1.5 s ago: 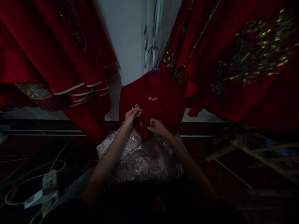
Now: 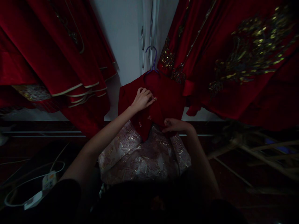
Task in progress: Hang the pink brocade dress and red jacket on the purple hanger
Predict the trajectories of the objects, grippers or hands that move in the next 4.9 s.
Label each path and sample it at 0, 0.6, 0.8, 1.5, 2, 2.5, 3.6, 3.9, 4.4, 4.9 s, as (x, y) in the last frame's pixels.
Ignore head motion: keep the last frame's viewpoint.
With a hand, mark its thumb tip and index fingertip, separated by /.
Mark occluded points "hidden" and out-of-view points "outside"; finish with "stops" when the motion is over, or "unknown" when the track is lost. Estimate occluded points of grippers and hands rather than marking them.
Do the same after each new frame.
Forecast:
red jacket: (152, 106) (152, 105) (152, 105) (151, 107) (149, 88) (151, 85) (127, 112) stops
pink brocade dress: (146, 156) (146, 156) (146, 156) (146, 156) (146, 156) (146, 156) (148, 142) (148, 143) (149, 145) (149, 146)
purple hanger: (153, 69) (153, 69) (153, 69) (153, 69) (153, 69) (153, 69) (153, 69) (153, 69) (154, 74) (151, 78)
left hand: (154, 101)/(153, 99) (153, 101)/(153, 100) (152, 100)/(152, 99) (150, 100)/(148, 99) (131, 97)/(129, 97) unknown
right hand: (163, 132)/(166, 127) (158, 132)/(160, 129) (159, 131)/(161, 128) (151, 99)/(152, 95) (163, 93)/(172, 88) (176, 89)/(176, 87) (186, 85)/(183, 85) (189, 95)/(187, 94) (179, 109)/(178, 108) (191, 103)/(189, 103)

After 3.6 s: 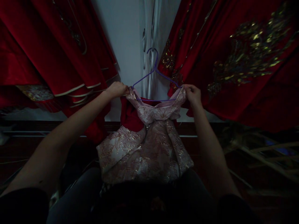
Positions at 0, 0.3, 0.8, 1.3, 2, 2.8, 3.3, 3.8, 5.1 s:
purple hanger: (155, 76) (155, 76) (155, 76) (152, 79) (150, 78) (150, 79) (149, 77) (148, 76) (156, 75)
left hand: (129, 91)/(123, 91) (120, 102)/(116, 104) (149, 108)/(151, 105) (153, 115)/(153, 113) (151, 113)/(149, 112) (151, 115)/(149, 112) (151, 114)/(149, 111) (151, 114)/(150, 112) (116, 100)/(115, 103)
right hand: (186, 87)/(183, 86) (189, 96)/(187, 95) (179, 109)/(178, 109) (191, 104)/(189, 105) (194, 100)/(192, 101) (194, 100)/(193, 100) (169, 91)/(169, 92) (170, 92)/(169, 97) (174, 80)/(174, 85)

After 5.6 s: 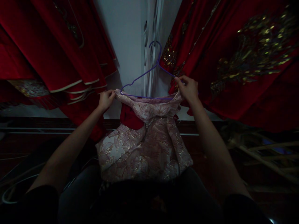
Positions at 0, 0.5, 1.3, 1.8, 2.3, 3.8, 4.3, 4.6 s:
left hand: (115, 93)/(116, 96) (119, 88)/(121, 89) (117, 92)/(117, 93) (116, 94)/(118, 95) stops

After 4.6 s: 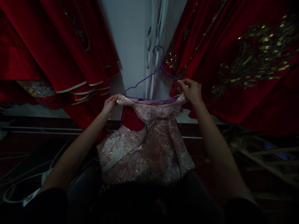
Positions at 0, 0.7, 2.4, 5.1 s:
red jacket: (132, 119) (132, 119) (127, 112) (144, 93)
pink brocade dress: (149, 142) (148, 142) (150, 143) (149, 155)
purple hanger: (161, 75) (161, 75) (160, 75) (155, 74)
left hand: (118, 95)/(119, 96) (130, 87)/(129, 88) (122, 85)/(121, 86) (133, 72)/(131, 80)
right hand: (179, 81)/(179, 84) (179, 81)/(179, 84) (175, 83)/(176, 88) (160, 91)/(162, 90)

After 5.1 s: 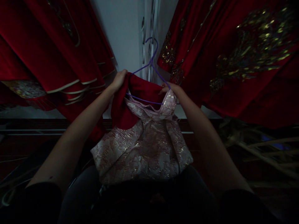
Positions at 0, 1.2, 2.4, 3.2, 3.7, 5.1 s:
red jacket: (140, 90) (152, 90) (153, 101) stops
left hand: (128, 68)/(126, 77) (138, 83)/(135, 84) (151, 101)/(147, 95) (149, 102)/(147, 99) (149, 105)/(148, 102) (151, 104)/(150, 102)
right hand: (157, 88)/(159, 86) (174, 94)/(177, 95) (154, 99)/(155, 97) (153, 101)/(154, 97) stops

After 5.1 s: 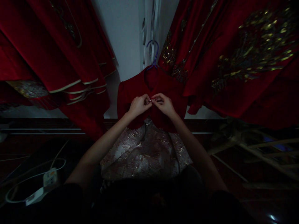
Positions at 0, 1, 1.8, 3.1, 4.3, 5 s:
left hand: (151, 104)/(150, 102) (152, 104)/(151, 102) (151, 105)/(153, 102) (150, 114)/(150, 111) (153, 113)/(154, 116) (143, 111)/(138, 103)
right hand: (153, 101)/(153, 99) (153, 102)/(154, 99) (154, 103)/(155, 99) (155, 117)/(154, 113) (155, 118)/(156, 111) (156, 119)/(158, 115)

